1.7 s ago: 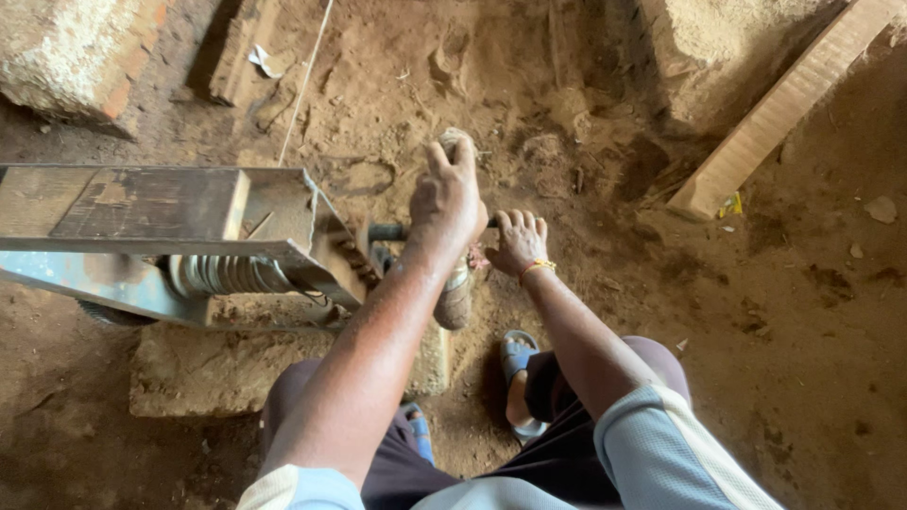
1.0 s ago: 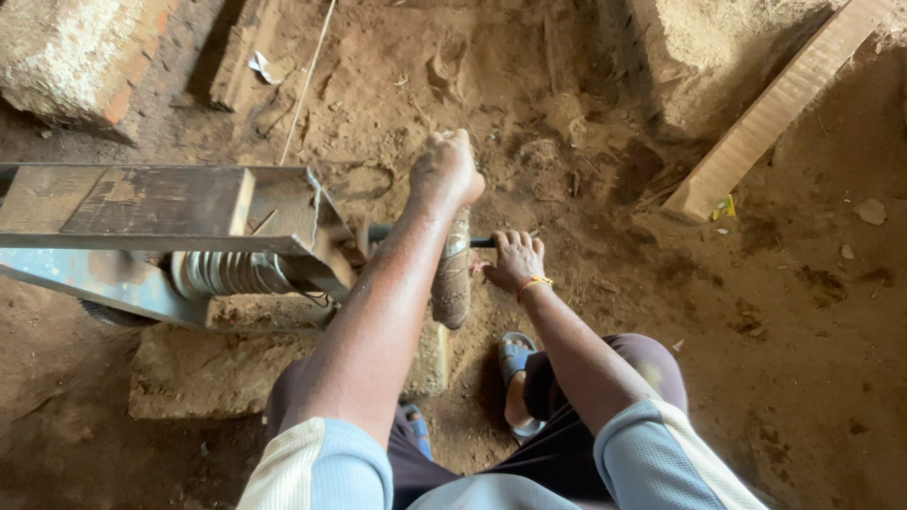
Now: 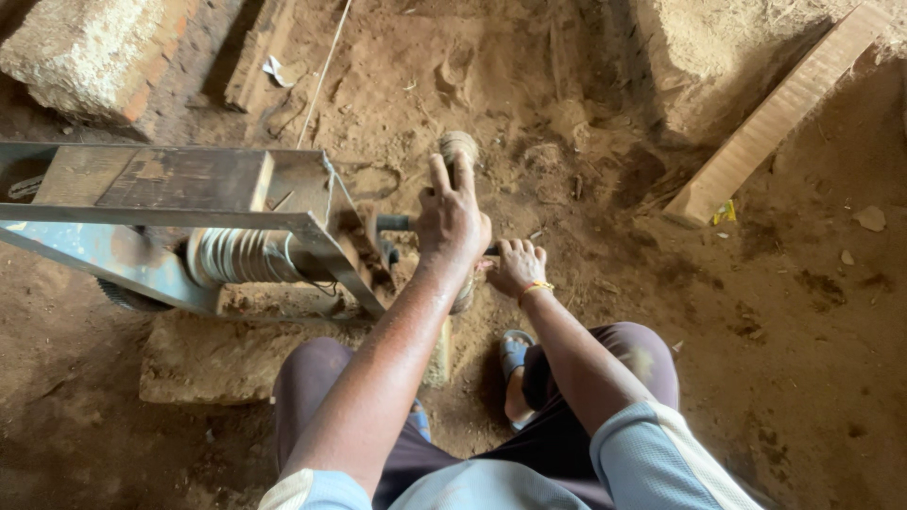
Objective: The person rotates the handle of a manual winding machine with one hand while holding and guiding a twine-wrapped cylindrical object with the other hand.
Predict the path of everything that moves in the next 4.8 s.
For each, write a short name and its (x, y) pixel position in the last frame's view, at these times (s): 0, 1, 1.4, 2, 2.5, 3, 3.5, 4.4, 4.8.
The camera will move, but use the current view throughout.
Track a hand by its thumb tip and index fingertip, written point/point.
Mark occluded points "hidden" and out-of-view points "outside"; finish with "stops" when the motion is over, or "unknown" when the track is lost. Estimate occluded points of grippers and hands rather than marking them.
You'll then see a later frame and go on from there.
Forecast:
twine-wrapped handwheel with crank handle: (458, 224) (581, 258) (559, 252) (475, 217) (477, 225) (478, 227) (475, 223) (479, 218) (481, 216)
left hand: (469, 213)/(452, 147) (591, 331)/(566, 272) (583, 311)/(547, 245) (497, 230)/(441, 171) (506, 204)/(453, 145) (505, 190)/(456, 140) (500, 179)/(456, 134) (502, 158)/(470, 138) (506, 147)/(479, 142)
right hand: (480, 267)/(497, 246) (566, 309)/(584, 286) (548, 310)/(565, 290) (497, 295)/(513, 275) (504, 304)/(514, 293) (508, 309)/(518, 301) (512, 311)/(518, 302) (520, 311)/(523, 301) (523, 310)/(524, 295)

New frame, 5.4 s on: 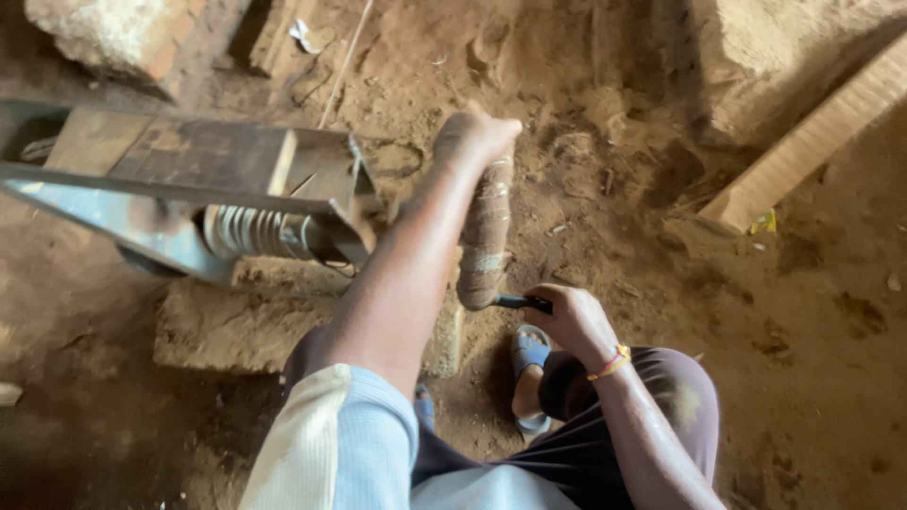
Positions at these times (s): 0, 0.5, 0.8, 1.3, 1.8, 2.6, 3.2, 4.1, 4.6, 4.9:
twine-wrapped handwheel with crank handle: (485, 213) (495, 222) (493, 221) (502, 220) (491, 213) (494, 213) (485, 213) (494, 220) stops
left hand: (512, 135)/(488, 135) (514, 195)/(506, 127) (513, 185)/(507, 126) (516, 172)/(508, 131) (519, 158)/(521, 122) (539, 142)/(522, 117) (465, 295)/(473, 251) (506, 320)/(478, 255) (503, 325)/(488, 258) (491, 329)/(494, 261)
right hand: (524, 315)/(528, 297) (528, 315)/(533, 299) (530, 312)/(534, 296) (539, 309)/(545, 291) (466, 247)/(521, 179) (466, 231)/(522, 152) (470, 230)/(512, 150) (475, 205)/(515, 128) (474, 195)/(507, 119) (475, 192)/(510, 119)

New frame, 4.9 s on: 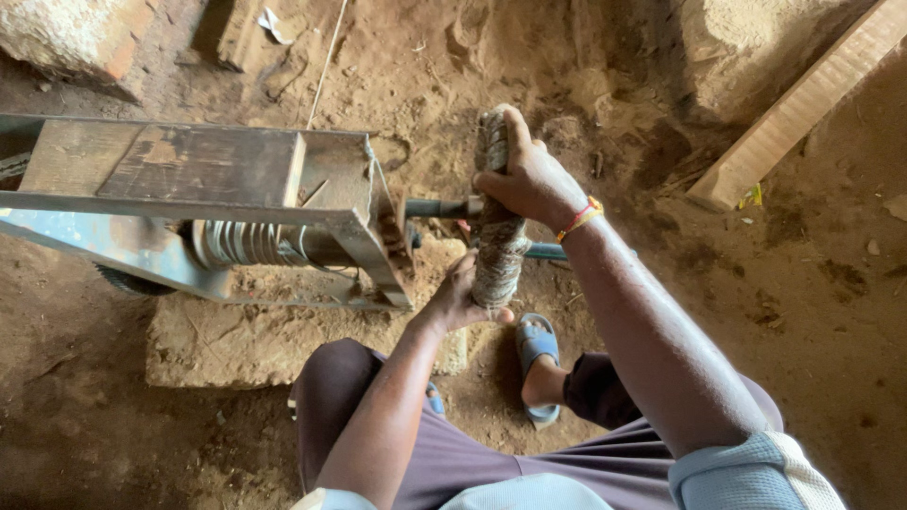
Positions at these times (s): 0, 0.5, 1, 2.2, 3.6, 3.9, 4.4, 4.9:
left hand: (506, 322)/(498, 252) (508, 313)/(500, 257) (492, 303)/(505, 243) (487, 283)/(500, 244) (498, 299)/(499, 278) (498, 298)/(500, 284) (503, 302)/(502, 283) (507, 317)/(507, 259)
right hand: (483, 183)/(512, 104) (487, 158)/(514, 99) (481, 149)/(502, 101) (526, 150)/(545, 151) (530, 115)/(553, 128) (530, 111)/(553, 124) (532, 102)/(557, 117) (530, 98)/(556, 112)

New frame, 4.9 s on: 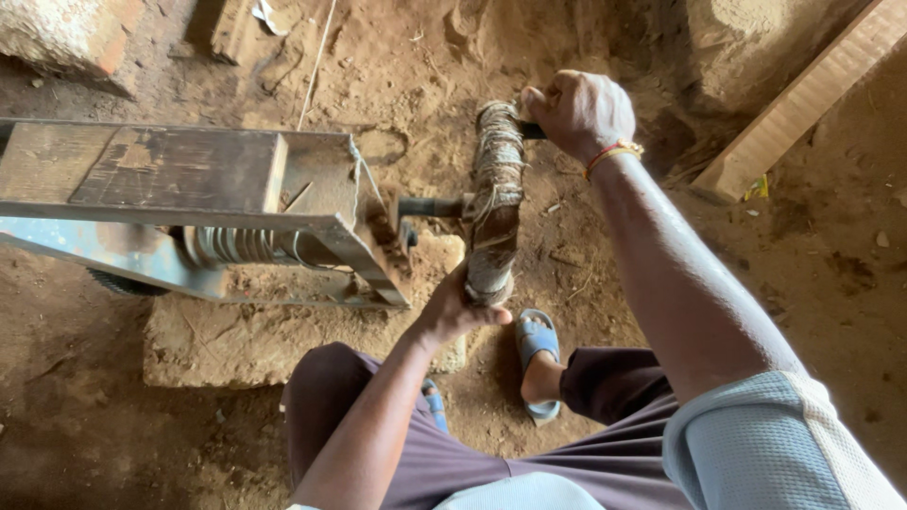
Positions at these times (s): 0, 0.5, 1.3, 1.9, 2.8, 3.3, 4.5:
left hand: (498, 321)/(501, 260) (499, 303)/(500, 268) (507, 301)/(500, 263) (518, 295)/(500, 270) (520, 272)/(502, 264) (521, 264)/(458, 196) (510, 181)/(511, 127)
right hand: (525, 92)/(552, 108) (526, 82)/(550, 102) (533, 72)/(557, 97) (532, 122)/(550, 105) (523, 122)/(534, 121) stops

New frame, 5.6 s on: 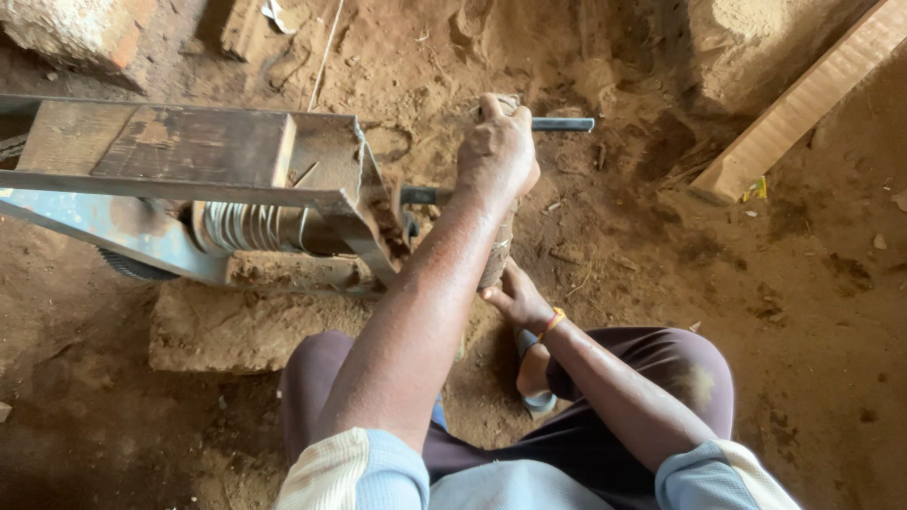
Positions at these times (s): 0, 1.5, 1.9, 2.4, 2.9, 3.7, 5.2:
left hand: (512, 148)/(514, 125) (515, 141)/(505, 125) (517, 132)/(510, 118) (520, 126)/(514, 114) (509, 113)/(502, 117) (498, 165)/(497, 115) (512, 135)/(509, 118)
right hand: (482, 294)/(480, 249) (485, 299)/(481, 248) (485, 290)/(478, 244) (488, 286)/(474, 250) (479, 283)/(473, 261) (475, 268)/(475, 265) (480, 287)/(489, 257)

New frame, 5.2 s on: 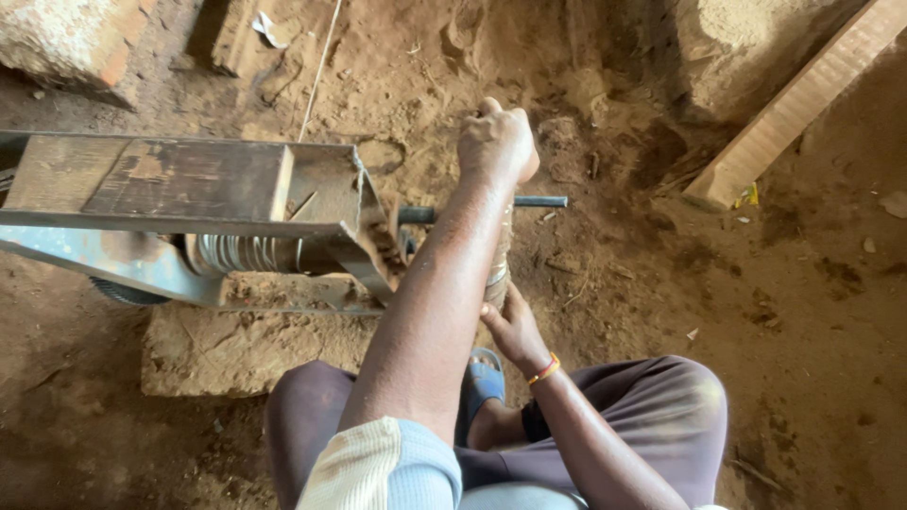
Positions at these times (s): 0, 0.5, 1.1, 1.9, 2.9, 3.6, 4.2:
left hand: (506, 153)/(502, 135) (507, 150)/(501, 133) (516, 132)/(510, 119) (493, 318)/(474, 270) (500, 326)/(483, 284) (480, 319)/(486, 299) (484, 318)/(491, 294)
right hand: (478, 306)/(485, 273) (476, 268)/(526, 208) (451, 216)/(511, 155) (453, 215)/(492, 138) (464, 156)/(486, 107) (463, 149)/(483, 106) (457, 142)/(479, 110)

